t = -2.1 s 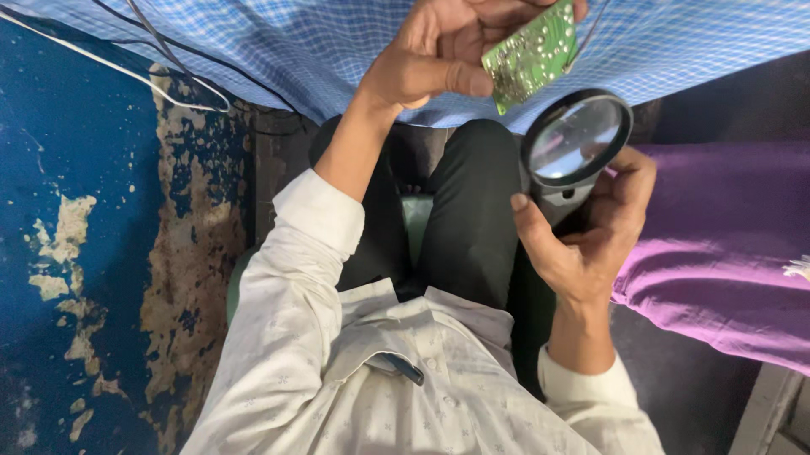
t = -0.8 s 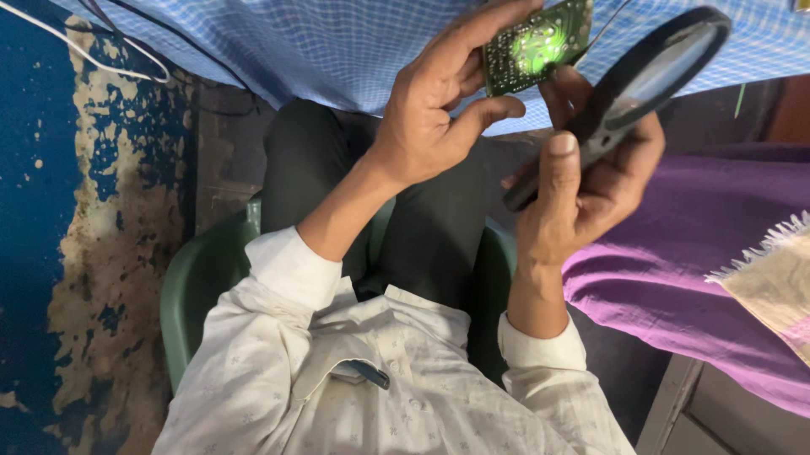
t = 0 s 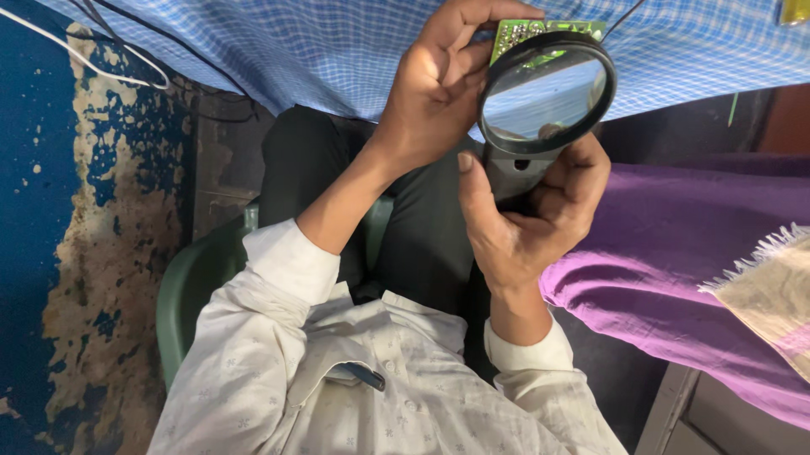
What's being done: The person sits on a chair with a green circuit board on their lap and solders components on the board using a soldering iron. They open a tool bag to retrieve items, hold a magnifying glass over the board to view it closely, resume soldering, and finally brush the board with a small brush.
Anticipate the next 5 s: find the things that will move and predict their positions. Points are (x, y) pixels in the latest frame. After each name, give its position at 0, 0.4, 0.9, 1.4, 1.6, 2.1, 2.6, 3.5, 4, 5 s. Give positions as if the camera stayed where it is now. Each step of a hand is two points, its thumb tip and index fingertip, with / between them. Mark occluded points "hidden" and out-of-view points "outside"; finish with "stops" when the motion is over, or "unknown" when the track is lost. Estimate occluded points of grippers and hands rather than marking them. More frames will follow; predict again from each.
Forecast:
green circuit board: (544, 38) (545, 37) (546, 41) (544, 47) (543, 49) (547, 52) (547, 57) (546, 60) (544, 65) (539, 74)
black magnifying glass: (542, 107) (540, 109) (545, 114) (549, 121) (550, 123) (542, 129) (539, 134) (538, 137) (536, 144) (539, 153)
left hand: (510, 78)/(515, 24) (509, 72)/(508, 26) (514, 78)/(510, 25) (515, 90)/(509, 35) (516, 91)/(511, 36) (515, 88)/(513, 38) (515, 86)/(513, 41) (517, 93)/(510, 48) unknown
right hand: (467, 157)/(554, 129) (463, 162)/(550, 138) (464, 165)/(554, 142) (466, 170)/(553, 150) (468, 171)/(554, 152) (462, 177)/(551, 153) (461, 182)/(548, 159) (460, 185)/(548, 163) (459, 189)/(543, 170) (462, 195)/(544, 179)

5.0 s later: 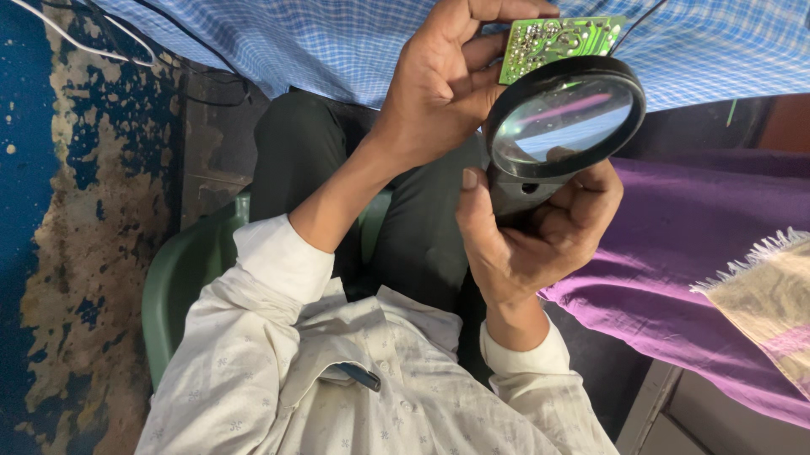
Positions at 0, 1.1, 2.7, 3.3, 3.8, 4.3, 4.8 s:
green circuit board: (561, 43) (556, 52) (571, 44) (570, 45) (543, 62) (568, 41) (562, 67)
left hand: (534, 87)/(525, 23) (526, 100)/(521, 38) (534, 88)/(528, 18) (532, 83)/(526, 16) (515, 122)/(513, 42) (539, 89)/(537, 7) (534, 115)/(538, 42)
right hand: (472, 177)/(564, 160) (474, 180)/(563, 160) (469, 186)/(560, 164) (468, 181)/(560, 158) outside (536, 61)/outside outside

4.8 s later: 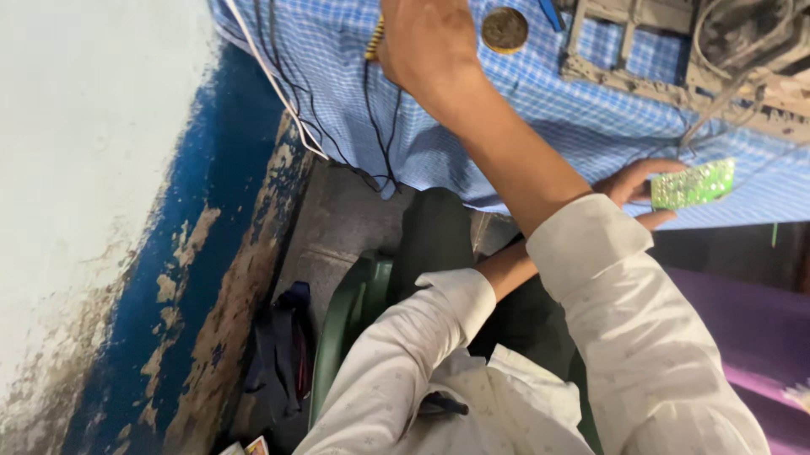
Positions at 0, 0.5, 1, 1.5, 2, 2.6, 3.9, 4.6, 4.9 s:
green circuit board: (692, 186) (702, 181) (710, 174) (682, 181) (674, 174) stops
yellow soldering iron: (383, 18) (586, 62) (579, 84) (734, 225) (676, 277) stops
left hand: (666, 216)/(673, 169) (666, 215)/(662, 152) (657, 212)/(650, 153) (653, 197)/(664, 156) (641, 188)/(661, 155) stops
right hand: (397, 19)/(400, 5) (615, 79)/(607, 56) (608, 94)/(597, 82) (791, 255)/(753, 221) (680, 286)/(690, 290) (679, 282)/(691, 286) (684, 283)/(694, 288) stops

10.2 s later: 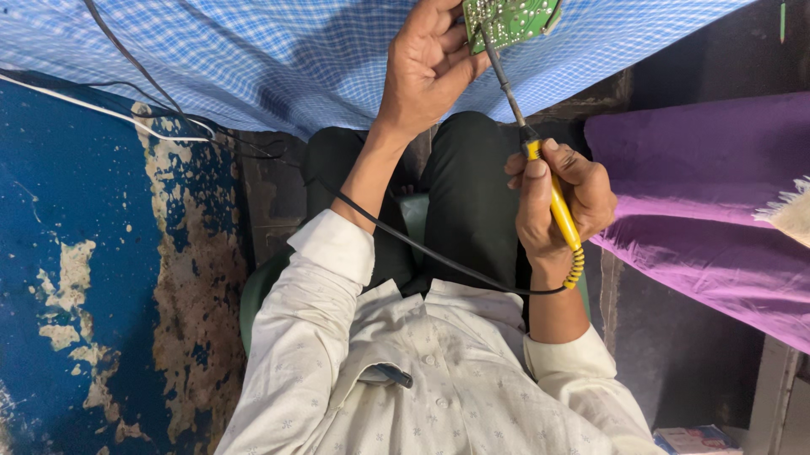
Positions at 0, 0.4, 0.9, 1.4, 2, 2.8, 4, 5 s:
yellow soldering iron: (532, 148) (537, 150) (528, 146) (528, 145) (531, 145) (532, 146) (535, 148) (558, 136)
right hand: (538, 160)/(548, 160) (543, 160)/(551, 158) (535, 157)/(544, 157) (533, 156)/(544, 156) (540, 157)/(548, 158) (542, 155)/(550, 156) (551, 154)/(553, 153) (568, 147)/(573, 142)

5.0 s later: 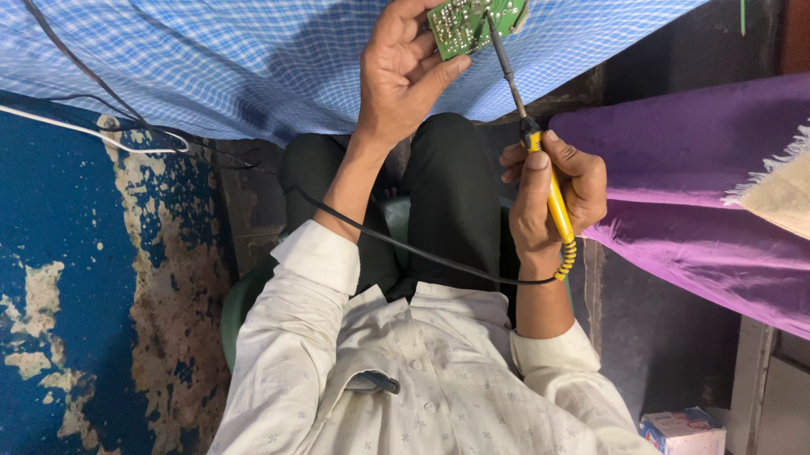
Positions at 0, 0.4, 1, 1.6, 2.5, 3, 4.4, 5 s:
yellow soldering iron: (533, 139) (536, 141) (515, 151) (511, 152) (504, 163) (510, 152) (506, 160) (508, 153)
right hand: (543, 150)/(547, 145) (547, 151)/(551, 147) (531, 160)/(532, 159) (527, 160)/(528, 161) (517, 171)/(520, 172) (525, 160)/(526, 162) (522, 169)/(522, 170) (521, 161)/(523, 164)

